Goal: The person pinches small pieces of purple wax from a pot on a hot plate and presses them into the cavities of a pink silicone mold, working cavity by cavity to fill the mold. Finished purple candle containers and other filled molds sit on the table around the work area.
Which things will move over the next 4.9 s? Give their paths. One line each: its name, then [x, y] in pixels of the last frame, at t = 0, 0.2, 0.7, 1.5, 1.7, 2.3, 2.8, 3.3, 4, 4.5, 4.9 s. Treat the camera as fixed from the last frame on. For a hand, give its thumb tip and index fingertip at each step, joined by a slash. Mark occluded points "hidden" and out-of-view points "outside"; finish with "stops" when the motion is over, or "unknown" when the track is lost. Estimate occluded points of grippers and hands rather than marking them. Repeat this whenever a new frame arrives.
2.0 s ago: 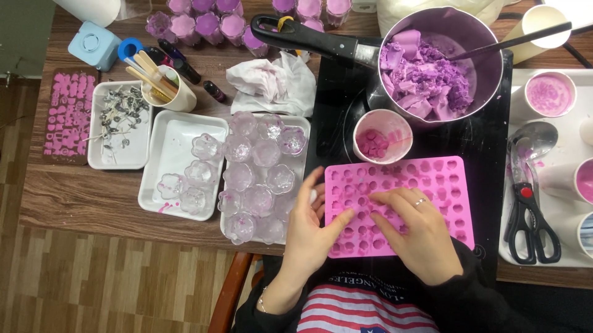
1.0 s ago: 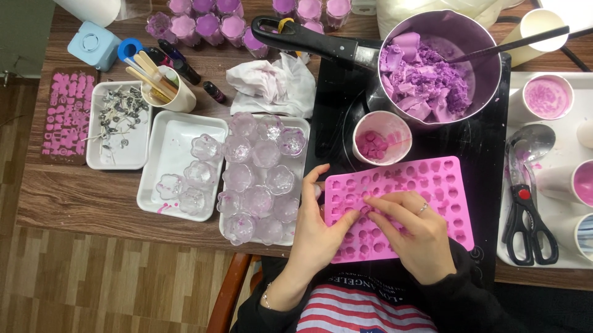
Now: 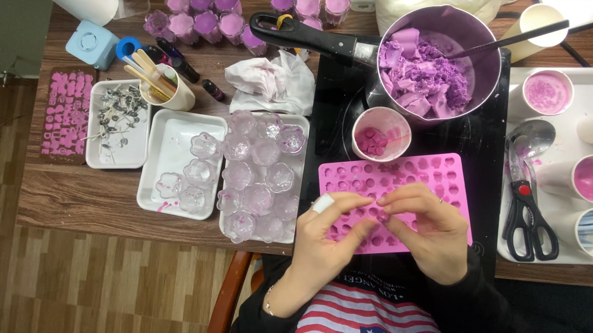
pink silicone mold: [394, 203] [394, 203] [394, 203] [393, 203] [397, 202] [401, 204] [404, 203] [406, 204] [404, 202] [406, 204] [403, 198]
left hand: [375, 224]/[367, 201] [379, 228]/[377, 207] [376, 220]/[373, 204] [337, 208]/[319, 179] [334, 210]/[318, 177] [346, 224]/[323, 178] [347, 214]/[316, 176] [348, 214]/[306, 172] [348, 215]/[305, 169] [353, 220]/[311, 171] [349, 221]/[316, 175]
right hand: [384, 224]/[385, 209] [381, 226]/[383, 212] [392, 218]/[385, 197] [394, 185]/[395, 171] [370, 225]/[369, 208] [365, 220]/[362, 204] [361, 221]/[359, 205] [361, 219]/[362, 204] [455, 106]/[458, 98] [453, 93]/[466, 91] [385, 221]/[383, 204]

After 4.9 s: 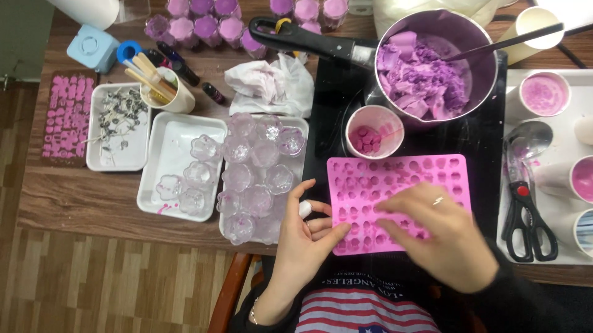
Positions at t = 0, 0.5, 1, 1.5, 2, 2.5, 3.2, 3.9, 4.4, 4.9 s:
small pink wax piece: hidden hidden hidden [347, 214] [347, 214] [348, 211] [390, 179] hidden hidden hidden
left hand: [345, 227]/[312, 181] [338, 222]/[309, 183] [338, 218]/[307, 183] [341, 220]/[310, 184] [342, 221]/[316, 192] [342, 220]/[319, 199] [338, 224]/[315, 193] [343, 234]/[321, 198] [342, 233]/[316, 195] [344, 231]/[316, 195]
right hand: [381, 228]/[378, 210] [354, 225]/[346, 205] [352, 225]/[348, 205] [354, 225]/[348, 205] [354, 225]/[349, 205] [354, 218]/[350, 204] [399, 186]/[394, 173] [392, 196]/[390, 179] [357, 238]/[350, 218] [357, 237]/[352, 215]

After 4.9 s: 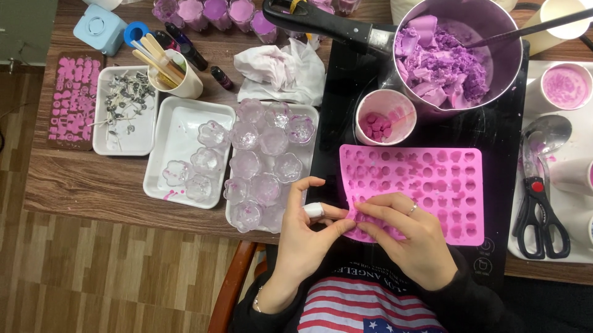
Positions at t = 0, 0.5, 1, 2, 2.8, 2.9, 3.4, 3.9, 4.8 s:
small pink wax piece: hidden [360, 214] [361, 212] [384, 202] [381, 206] [389, 194] [400, 133] hidden hidden
left hand: [350, 222]/[323, 184] [351, 217]/[326, 191] [350, 215]/[320, 202] [341, 214]/[323, 198] [375, 213]/[377, 196] [374, 210]/[372, 182] [344, 199]/[329, 171] [341, 213]/[326, 199] [354, 218]/[325, 186]
right hand: [364, 227]/[360, 206] [366, 226]/[359, 201] [369, 220]/[365, 201] [394, 205]/[385, 199] [389, 210]/[380, 205] [397, 204]/[391, 197] [408, 137]/[409, 124] [374, 221]/[368, 207] [372, 222]/[367, 200]

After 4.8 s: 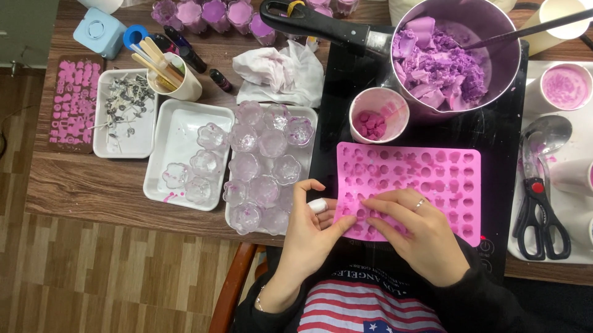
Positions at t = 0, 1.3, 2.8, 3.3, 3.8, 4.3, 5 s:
small pink wax piece: hidden [358, 208] [366, 209] [388, 124] hidden hidden hidden
left hand: [353, 219]/[324, 187] [349, 210]/[319, 191] [361, 219]/[362, 200] [352, 204]/[339, 176] [348, 191]/[325, 157] [351, 204]/[331, 165] [351, 210]/[322, 160]
right hand: [371, 224]/[365, 202] [373, 227]/[362, 206] [372, 217]/[374, 203] [391, 134]/[395, 115] [388, 198]/[383, 179] [383, 210]/[378, 193] [366, 217]/[364, 205]

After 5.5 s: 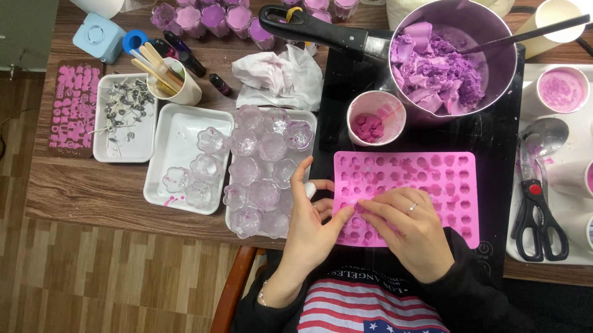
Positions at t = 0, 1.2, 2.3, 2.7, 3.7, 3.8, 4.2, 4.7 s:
small pink wax piece: hidden [362, 209] [380, 200] [380, 200] [375, 207] [375, 208] [390, 195] [391, 128]
left hand: [351, 209]/[309, 158] [349, 207]/[308, 159] [355, 204]/[354, 193] [354, 205]/[359, 194] [369, 213]/[368, 202] [369, 213]/[368, 202] [369, 213]/[367, 198] [363, 205]/[369, 194]
right hand: [366, 218]/[365, 202] [366, 216]/[369, 206] [383, 207]/[385, 197] [385, 208]/[389, 199] [382, 219]/[378, 204] [383, 220]/[378, 203] [401, 203]/[400, 188] [394, 132]/[398, 119]

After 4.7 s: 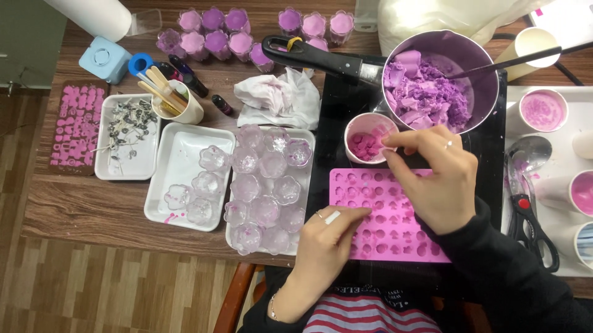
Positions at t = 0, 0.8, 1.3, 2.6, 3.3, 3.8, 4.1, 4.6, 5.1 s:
left hand: [360, 221]/[365, 210] [352, 218]/[349, 204] [346, 216]/[342, 202] [357, 216]/[353, 199] [357, 212]/[349, 193] [361, 221]/[354, 197] [360, 223]/[353, 198] [361, 220]/[353, 197] [387, 221]/[383, 197]
right hand: [386, 152]/[389, 141] [377, 222]/[374, 206] [363, 216]/[364, 209] [437, 114]/[451, 114] [404, 208]/[404, 196] [381, 218]/[382, 207] [378, 213]/[382, 206] [435, 146]/[447, 153] [428, 125]/[440, 128]

